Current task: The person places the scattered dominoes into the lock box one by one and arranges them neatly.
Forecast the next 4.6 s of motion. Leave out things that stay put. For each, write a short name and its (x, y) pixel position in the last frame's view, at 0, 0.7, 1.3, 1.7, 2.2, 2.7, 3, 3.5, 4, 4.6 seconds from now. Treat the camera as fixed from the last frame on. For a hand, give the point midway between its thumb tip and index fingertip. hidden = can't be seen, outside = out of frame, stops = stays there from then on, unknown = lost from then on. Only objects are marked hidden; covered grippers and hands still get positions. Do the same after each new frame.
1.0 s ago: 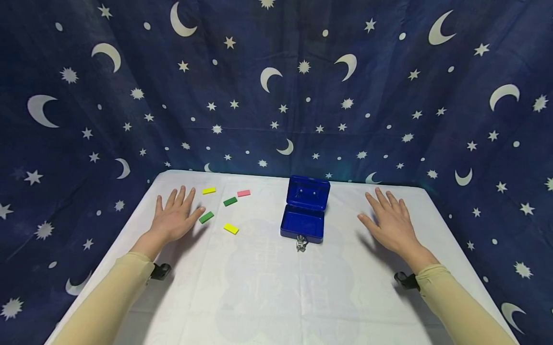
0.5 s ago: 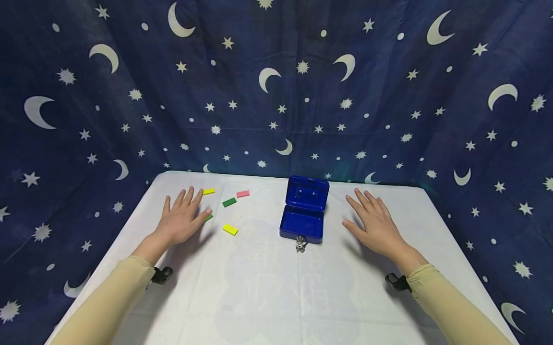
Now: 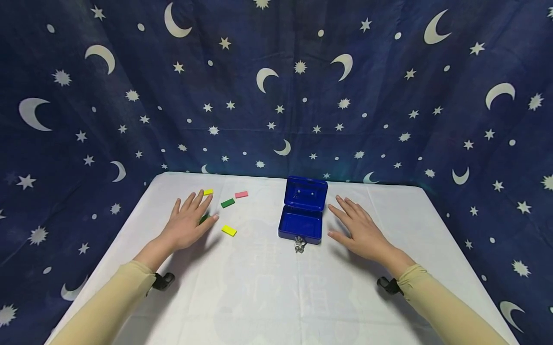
left hand: (214, 207) (225, 221) (223, 226) (223, 228) (224, 233) stops
right hand: (332, 220) (322, 231) stops

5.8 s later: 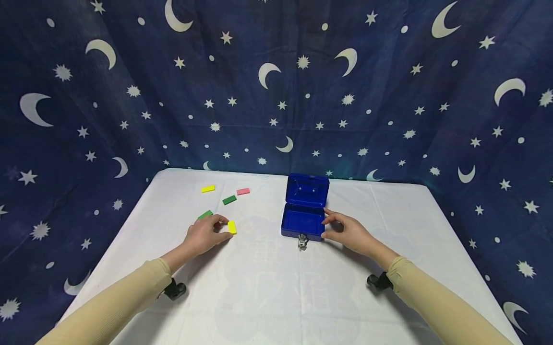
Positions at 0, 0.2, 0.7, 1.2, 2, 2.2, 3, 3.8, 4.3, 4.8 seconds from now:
yellow domino: (232, 227) (235, 225) (255, 211) (282, 208) (305, 216) (309, 217) (315, 224) stops
left hand: (230, 230) (233, 227) (254, 213) (280, 211) (304, 217) (308, 219) (315, 225) (317, 226) (317, 225) (312, 216)

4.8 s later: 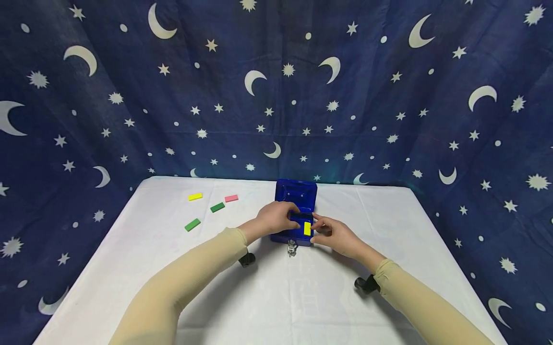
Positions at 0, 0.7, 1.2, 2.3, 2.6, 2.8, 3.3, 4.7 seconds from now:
left hand: (301, 221) (263, 207) (216, 207) (191, 224) (192, 226) stops

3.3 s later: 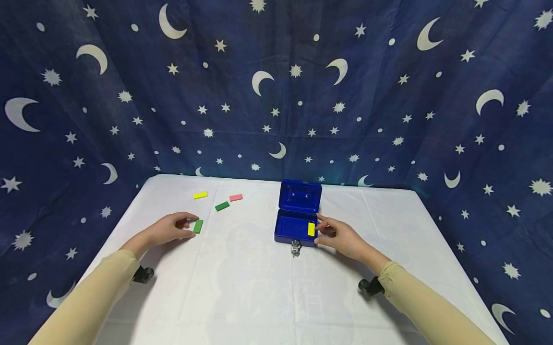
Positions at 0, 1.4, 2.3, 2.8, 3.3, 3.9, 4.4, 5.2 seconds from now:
light green domino: (198, 226) (198, 226) (236, 215) (265, 216) (285, 218) (301, 223) (304, 227) (305, 228)
left hand: (197, 228) (198, 229) (235, 217) (264, 218) (285, 220) (301, 224) (303, 227) (305, 228)

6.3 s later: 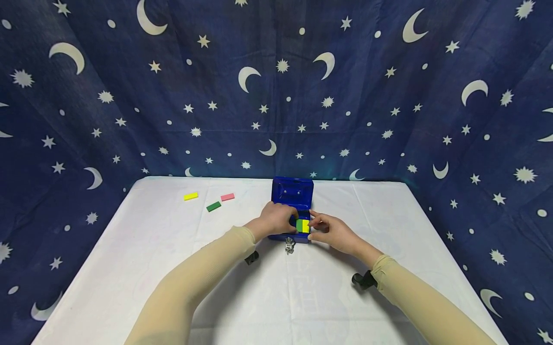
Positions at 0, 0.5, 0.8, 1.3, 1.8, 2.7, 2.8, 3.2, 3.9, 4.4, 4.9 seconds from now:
left hand: (299, 226) (297, 220) (283, 215) (253, 208) (233, 209) (209, 210) (208, 211) (210, 213) (216, 211) stops

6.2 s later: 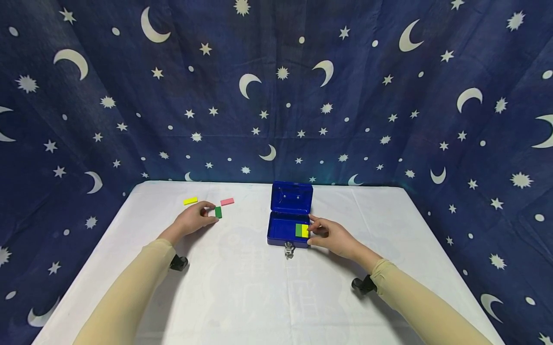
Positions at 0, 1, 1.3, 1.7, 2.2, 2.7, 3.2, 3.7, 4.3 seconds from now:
dark green domino: (219, 213) (220, 213) (225, 208) (237, 207) (250, 209) (263, 211) (273, 217) (284, 224) (292, 228)

